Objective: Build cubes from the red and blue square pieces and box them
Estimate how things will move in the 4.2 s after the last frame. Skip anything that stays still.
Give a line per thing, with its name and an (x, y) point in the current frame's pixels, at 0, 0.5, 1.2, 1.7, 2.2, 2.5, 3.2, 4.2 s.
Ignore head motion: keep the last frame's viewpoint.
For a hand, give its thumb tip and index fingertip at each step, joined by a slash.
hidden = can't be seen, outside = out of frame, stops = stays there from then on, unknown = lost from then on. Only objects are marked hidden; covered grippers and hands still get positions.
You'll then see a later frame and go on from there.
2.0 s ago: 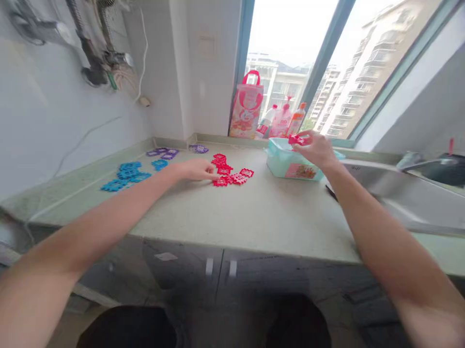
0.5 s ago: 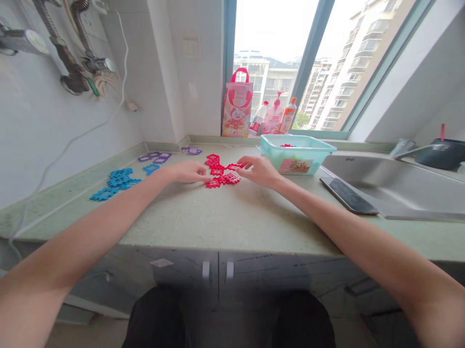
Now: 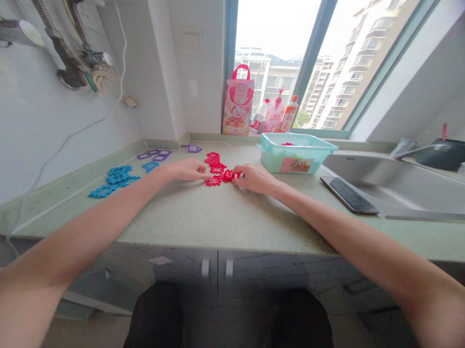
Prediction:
bunch of red square pieces: (224, 175) (222, 175) (223, 172) (218, 177) (229, 168) (231, 171) (229, 176) (234, 170)
left hand: (212, 179)/(199, 180) (214, 180)/(200, 180) (212, 169)/(203, 180) (206, 174)/(212, 170) (209, 178)/(217, 175) (211, 175)/(217, 172) (212, 170)/(212, 163) (216, 182)/(223, 178)
right hand: (235, 181)/(233, 178) (227, 180)/(226, 176) (227, 176)/(227, 171) (220, 188)/(218, 182) (234, 173)/(233, 167) (233, 175)/(234, 168) (231, 184)/(228, 175) (237, 176)/(236, 168)

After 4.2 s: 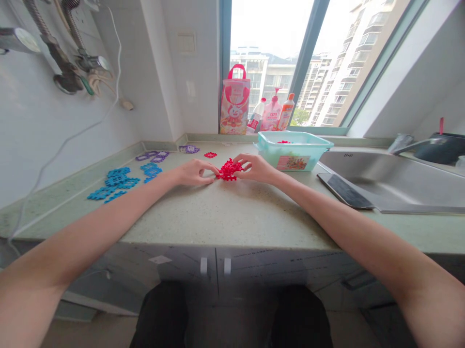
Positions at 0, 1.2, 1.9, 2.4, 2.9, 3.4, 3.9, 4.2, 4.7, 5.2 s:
bunch of red square pieces: (230, 169) (228, 172) (237, 155) (284, 131) (281, 138) (278, 139) stops
red square piece: (210, 155) (210, 155) (210, 155) (210, 155) (210, 155) (210, 155) (212, 154) (213, 158) (229, 172) (232, 175)
red square piece: hidden hidden (235, 178) (235, 178) (235, 178) (235, 178) (237, 175) (237, 175) (242, 163) (234, 172)
left hand: (213, 181)/(220, 177) (215, 177)/(210, 177) (209, 175)/(205, 175) (208, 176)/(206, 174) (208, 175)/(206, 175) (210, 173)/(210, 170) (213, 163)/(213, 156) (213, 163)/(210, 162) (226, 175)/(228, 168) (222, 174)/(219, 166)
right hand: (234, 175)/(233, 167) (231, 182)/(227, 173) (239, 167)/(236, 157) (280, 139)/(287, 129) (279, 141)/(281, 137) (257, 146)/(246, 143) (234, 183)/(235, 181) (238, 179)/(239, 180) (242, 168)/(238, 163) (235, 178)/(231, 177)

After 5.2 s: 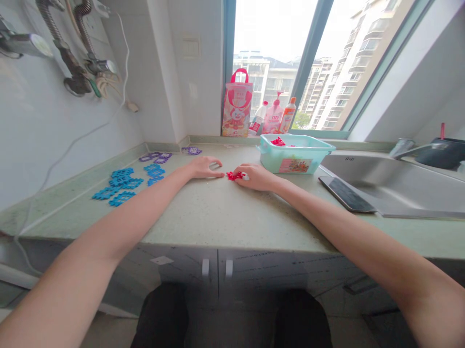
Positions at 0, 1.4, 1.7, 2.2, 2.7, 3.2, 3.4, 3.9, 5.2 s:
red square piece: (234, 177) (285, 127) (289, 134) hidden hidden hidden hidden (294, 146) (294, 146)
red square piece: (236, 174) (287, 125) (291, 133) hidden hidden hidden hidden hidden hidden
stack of blue square pieces: (154, 171) (154, 171) (154, 171) (154, 171) (154, 171) (154, 171) (154, 171) (154, 171) (184, 174)
blue square piece: hidden hidden hidden hidden hidden hidden hidden (155, 182) (183, 187)
left hand: (224, 176)/(221, 168) (224, 175)/(221, 168) (224, 175)/(221, 168) (224, 175)/(221, 168) (224, 174)/(221, 168) (223, 172)/(221, 168) (222, 170)/(220, 168) (209, 198)/(215, 191) unknown
right hand: (237, 180)/(234, 179) (284, 132)/(283, 130) (286, 137)/(288, 136) (284, 138)/(283, 139) (273, 144)/(274, 147) (267, 147)/(269, 143) (259, 153)/(256, 136) (246, 169)/(232, 158) (242, 177)/(229, 165)

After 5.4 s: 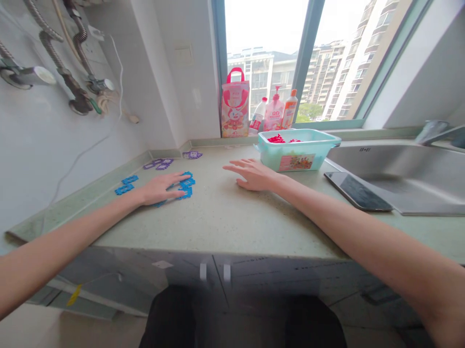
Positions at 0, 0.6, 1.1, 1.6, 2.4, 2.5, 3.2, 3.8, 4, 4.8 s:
stack of blue square pieces: (187, 179) (228, 178) (227, 177) (227, 177) (230, 178) (231, 177) (232, 176) (232, 174) (235, 174) (240, 175)
blue square piece: (185, 192) (226, 191) stops
blue square piece: (130, 180) (130, 180) hidden hidden (198, 174) (198, 174) hidden hidden hidden hidden
blue square piece: (124, 189) (124, 189) hidden hidden (190, 184) (190, 184) (193, 180) stops
left hand: (185, 193)/(189, 176) (227, 184)/(229, 173) (167, 169)/(154, 176) unknown
right hand: (238, 180)/(224, 168) (237, 180)/(227, 172) (237, 180)/(228, 169) (238, 180)/(228, 169) (235, 185)/(232, 181) (236, 183)/(233, 181) (236, 183)/(236, 182) (237, 172)/(233, 173) (237, 171)/(231, 171) (237, 174)/(233, 169)

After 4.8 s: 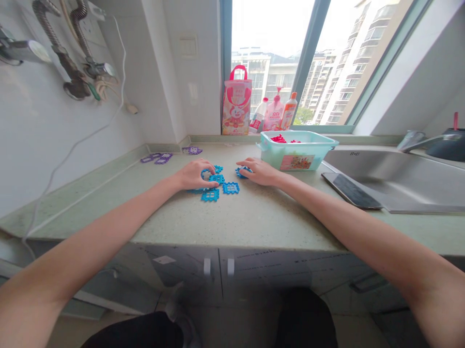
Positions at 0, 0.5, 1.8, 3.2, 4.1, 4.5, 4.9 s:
stack of blue square pieces: (243, 172) (240, 169) (243, 173) (220, 176) stops
blue square piece: (230, 188) (230, 188) (230, 188) (231, 188) (223, 174) hidden hidden
blue square piece: (206, 174) (206, 172) (206, 175) (198, 178) (196, 166) (216, 170) hidden
left hand: (219, 185)/(214, 179) (219, 180)/(214, 174) (217, 184)/(214, 178) (193, 180)/(194, 177) (195, 174)/(196, 166) (216, 177)/(215, 168) (207, 165)/(208, 161)
right hand: (240, 171)/(236, 166) (243, 174)/(237, 167) (247, 179)/(244, 172) (233, 195)/(235, 189) (223, 178)/(222, 175) (227, 163)/(226, 164) (224, 177)/(219, 173)

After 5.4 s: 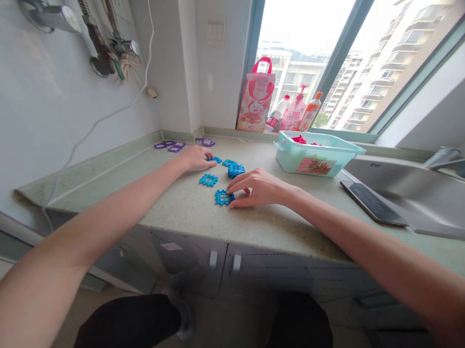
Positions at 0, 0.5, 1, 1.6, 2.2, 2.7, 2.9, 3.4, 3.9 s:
blue square piece: (225, 197) (238, 159) hidden hidden hidden hidden hidden hidden hidden
blue square piece: (209, 180) (209, 180) (209, 180) (209, 180) (205, 179) (205, 179) (216, 193) (219, 199) (243, 156)
blue square piece: (214, 159) (219, 149) (238, 154) hidden hidden hidden hidden hidden hidden
blue square piece: (229, 163) (229, 163) (227, 164) (225, 164) (216, 162) (214, 163) (217, 154) (233, 162) hidden
left hand: (216, 165)/(213, 161) (220, 155)/(215, 146) (231, 162)/(230, 145) (218, 166)/(226, 162) (215, 167)/(212, 164) (216, 167)/(213, 161) (221, 160)/(219, 154) (237, 168)/(237, 153) (225, 145)/(225, 156)
right hand: (230, 205)/(227, 200) (242, 165)/(242, 162) (251, 155)/(250, 157) (251, 157)/(249, 160) (222, 196)/(209, 181) (216, 194)/(208, 183) (219, 201)/(218, 196) (225, 206)/(223, 201) (244, 163)/(244, 156)

